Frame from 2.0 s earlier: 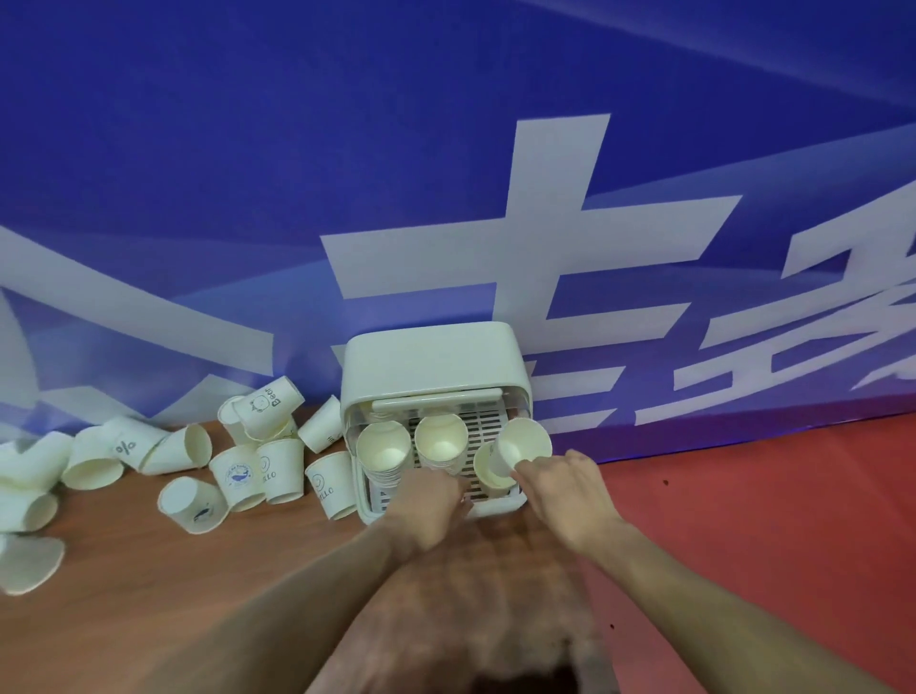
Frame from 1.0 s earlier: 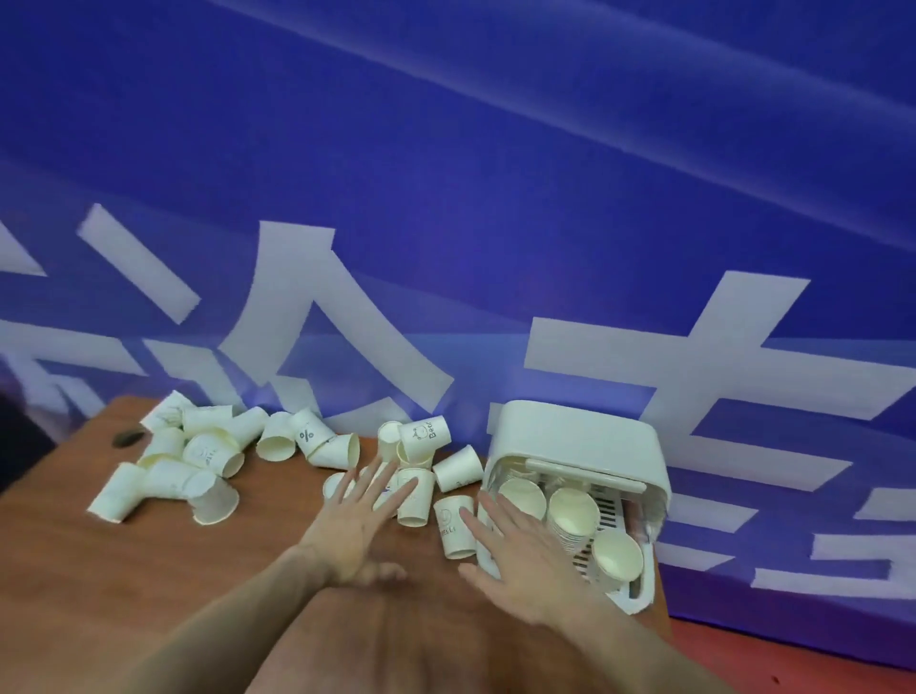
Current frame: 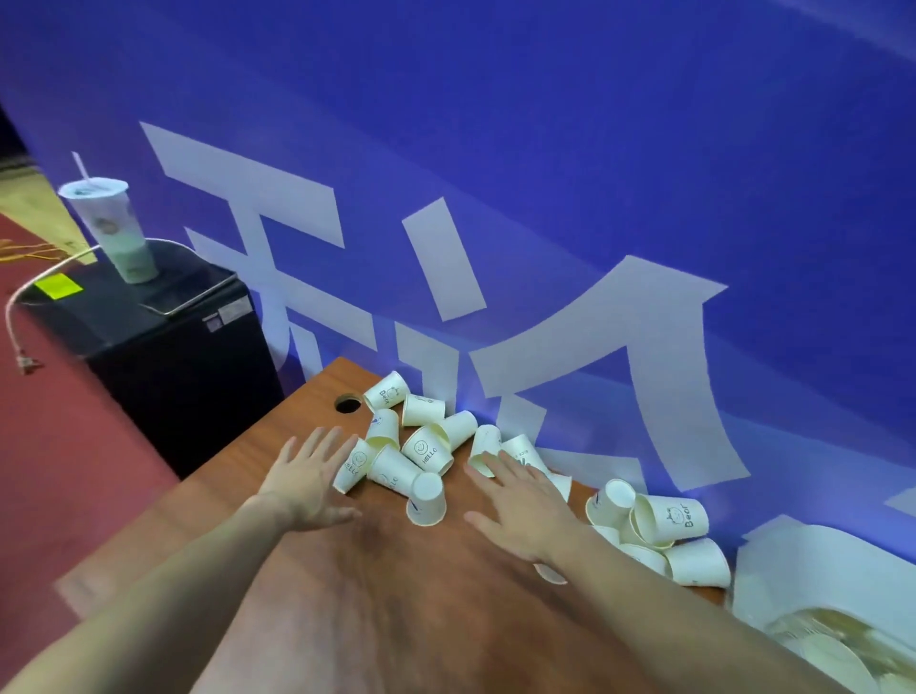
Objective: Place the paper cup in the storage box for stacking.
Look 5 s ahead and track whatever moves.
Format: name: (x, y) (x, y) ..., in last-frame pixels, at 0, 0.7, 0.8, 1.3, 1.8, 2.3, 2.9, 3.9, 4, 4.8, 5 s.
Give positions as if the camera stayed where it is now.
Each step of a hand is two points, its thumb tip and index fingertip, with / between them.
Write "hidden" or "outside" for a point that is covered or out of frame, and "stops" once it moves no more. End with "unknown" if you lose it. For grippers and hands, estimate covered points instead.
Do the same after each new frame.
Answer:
white HELLO paper cup: (353, 467) (356, 458) (355, 461) (351, 467) (429, 501) (689, 627) outside outside outside hidden hidden
white HELLO paper cup: (428, 449) (416, 451) (416, 453) (451, 460) (541, 543) (791, 689) outside outside outside outside outside
left hand: (365, 509)/(355, 429) (364, 460)/(367, 434) (364, 459)/(366, 438) (350, 465)/(336, 464) (412, 509)/(405, 512) (680, 648)/(646, 639) outside outside outside outside outside
right hand: (466, 509)/(465, 457) (418, 449)/(410, 422) (422, 450)/(411, 425) (462, 457)/(459, 450) (535, 581)/(562, 600) outside outside outside outside outside outside

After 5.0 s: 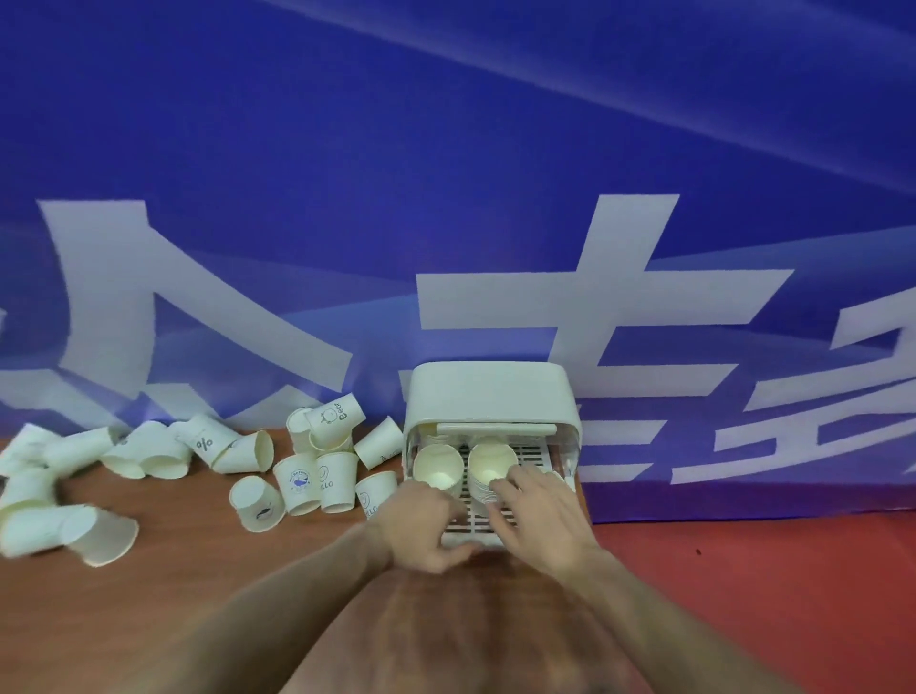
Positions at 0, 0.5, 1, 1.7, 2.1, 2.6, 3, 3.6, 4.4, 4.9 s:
white HELLO paper cup: (32, 529) (32, 529) (32, 529) (32, 529) (48, 519) (11, 510) outside (189, 528) (521, 490) (549, 476)
white printed paper cup: (167, 451) (167, 451) (167, 451) (167, 451) (168, 451) (148, 471) (155, 484) (309, 527) (605, 529) (630, 509)
left hand: (479, 542)/(446, 527) (211, 563)/(205, 483) outside outside (20, 529)/(17, 540) (3, 526)/outside outside (183, 546)/(162, 558) (528, 520)/(510, 514) (548, 495)/(538, 498)
right hand: (490, 508)/(496, 503) (298, 561)/(292, 493) (109, 586)/(100, 524) (114, 473)/(118, 440) (149, 454)/(170, 439) (139, 447)/(158, 446) (149, 483)/(172, 484) (327, 519)/(339, 539) (641, 547)/(637, 572) (662, 523)/(660, 555)

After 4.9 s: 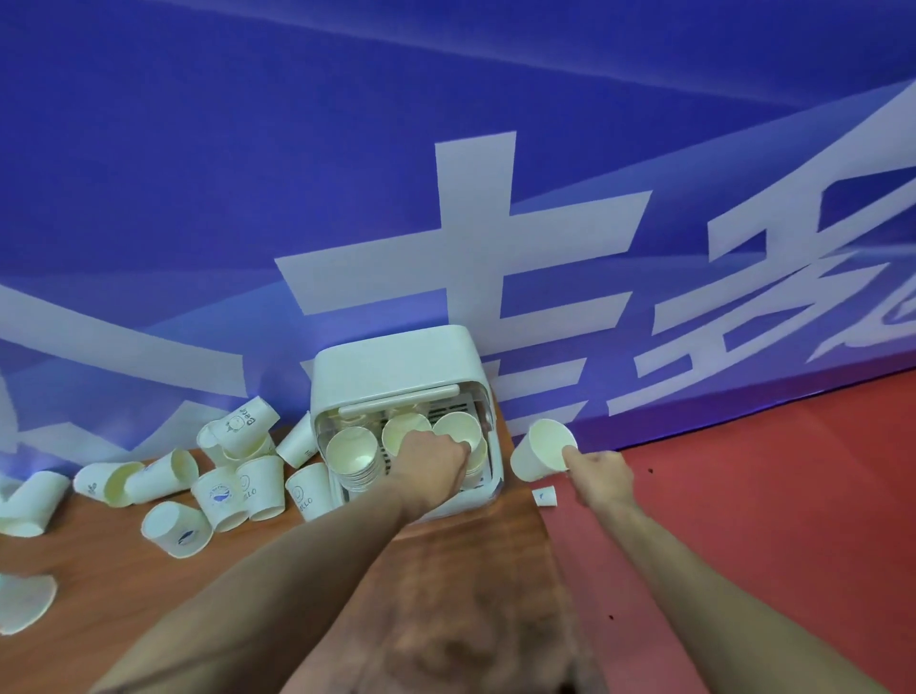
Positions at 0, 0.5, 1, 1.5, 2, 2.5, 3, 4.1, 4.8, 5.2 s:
white printed paper cup: (542, 449) (493, 424) (461, 449) stops
paper cup with blue logo: outside outside outside outside outside outside outside outside (237, 498) (399, 472)
paper cup with percent sign: (34, 504) (34, 504) (34, 504) (34, 504) (34, 504) (34, 504) (34, 504) (0, 507) (311, 475) (477, 448)
left hand: (458, 454)/(451, 458) (454, 460)/(437, 455) (433, 495)/(419, 494) (273, 526)/(261, 496) outside outside outside outside (197, 491)/(174, 526) (368, 474)/(346, 503)
right hand: (568, 456)/(569, 486) (515, 429)/(533, 454) (483, 443)/(498, 458) (290, 496)/(288, 457) (51, 603)/(54, 524) outside outside (17, 489)/(17, 505) (341, 464)/(352, 485) (507, 450)/(520, 478)

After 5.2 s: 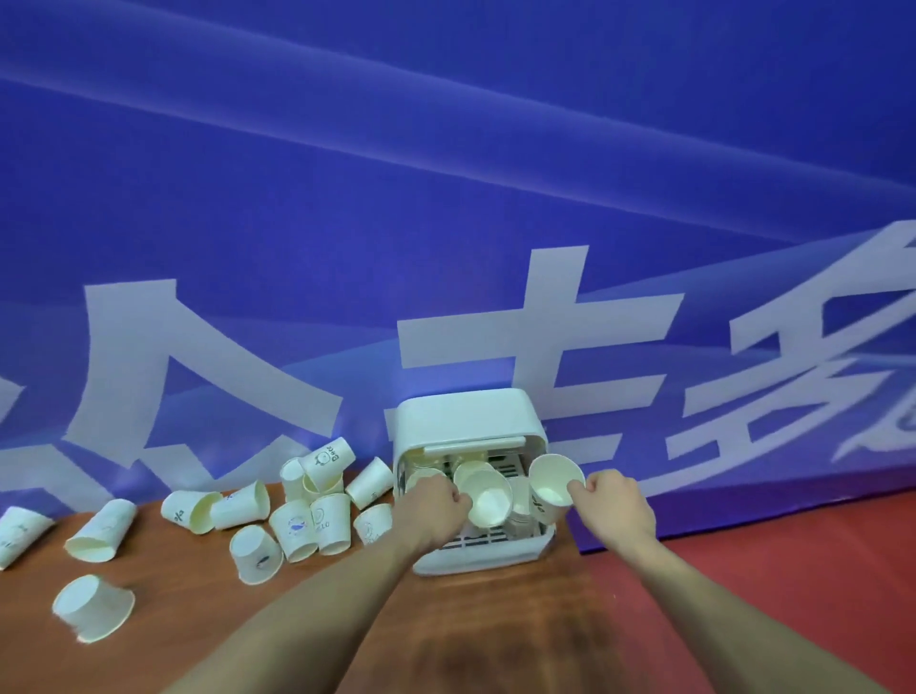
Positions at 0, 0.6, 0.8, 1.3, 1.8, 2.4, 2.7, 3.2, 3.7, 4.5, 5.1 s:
paper cup with blue logo: (487, 499) (524, 479) (529, 472) (532, 483) (528, 486) hidden hidden hidden hidden hidden hidden
paper cup with percent sign: (552, 485) (587, 485) (584, 485) (585, 492) (544, 476) (526, 489) stops
left hand: (461, 499)/(445, 519) (503, 483)/(500, 506) (507, 472)/(500, 493) (521, 481)/(507, 505) (511, 479)/(496, 507) (491, 513)/(467, 531) (427, 508)/(406, 522) (198, 541)/(152, 498) outside outside outside
right hand: (579, 487)/(593, 509) (613, 486)/(625, 504) (610, 486)/(622, 505) (611, 493)/(623, 510) (571, 475)/(591, 487) (543, 478)/(556, 491) (482, 482)/(495, 495) (273, 558)/(278, 486) (92, 569)/(112, 502) (160, 529)/(190, 512) (174, 518)/(182, 532)

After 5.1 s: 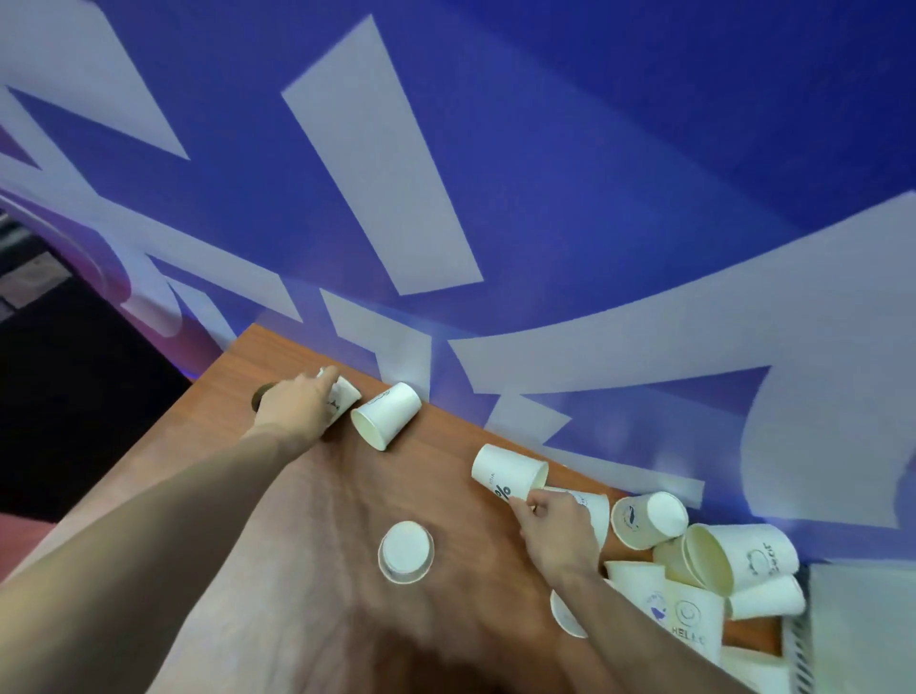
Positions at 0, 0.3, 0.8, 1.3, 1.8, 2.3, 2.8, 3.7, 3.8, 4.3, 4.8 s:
white Deer paper cup: (336, 396) (318, 430) (527, 595) outside outside outside outside outside outside hidden hidden
paper cup with percent sign: (510, 474) (522, 539) outside outside outside outside outside outside outside outside outside
left hand: (324, 405)/(327, 380) (313, 443)/(304, 446) (538, 627)/(504, 604) outside outside outside outside outside outside outside outside
right hand: (512, 495)/(517, 521) (537, 573)/(562, 614) outside outside outside outside outside outside outside outside outside

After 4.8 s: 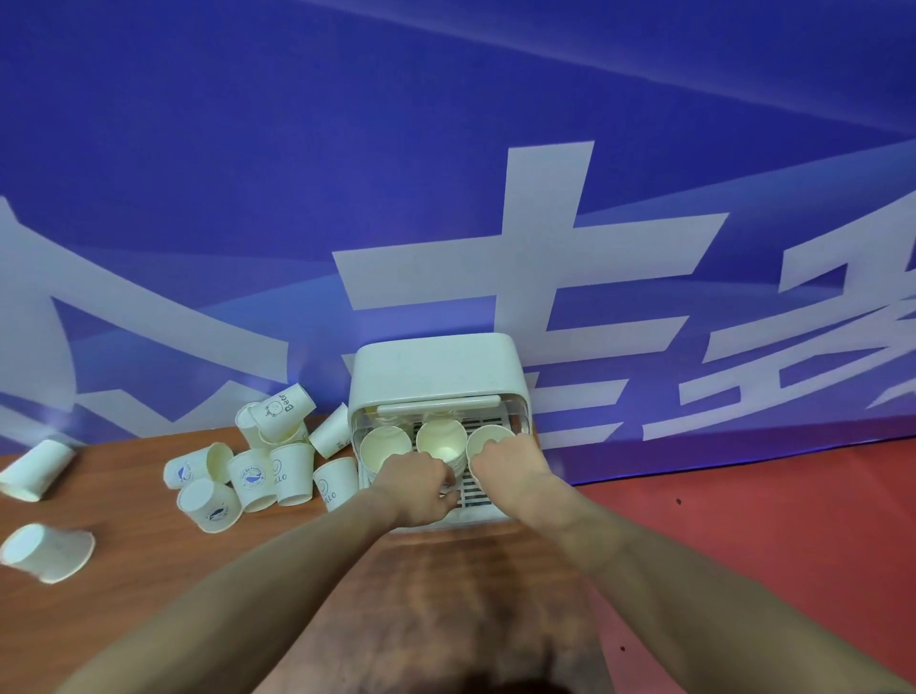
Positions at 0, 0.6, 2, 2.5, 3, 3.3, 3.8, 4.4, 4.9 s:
stack of white paper cups: (488, 458) (497, 466) (493, 423) (487, 417) (487, 417) (487, 417) hidden hidden hidden
right hand: (501, 465)/(489, 462) (498, 486)/(505, 451) (506, 413)/(506, 410) unknown

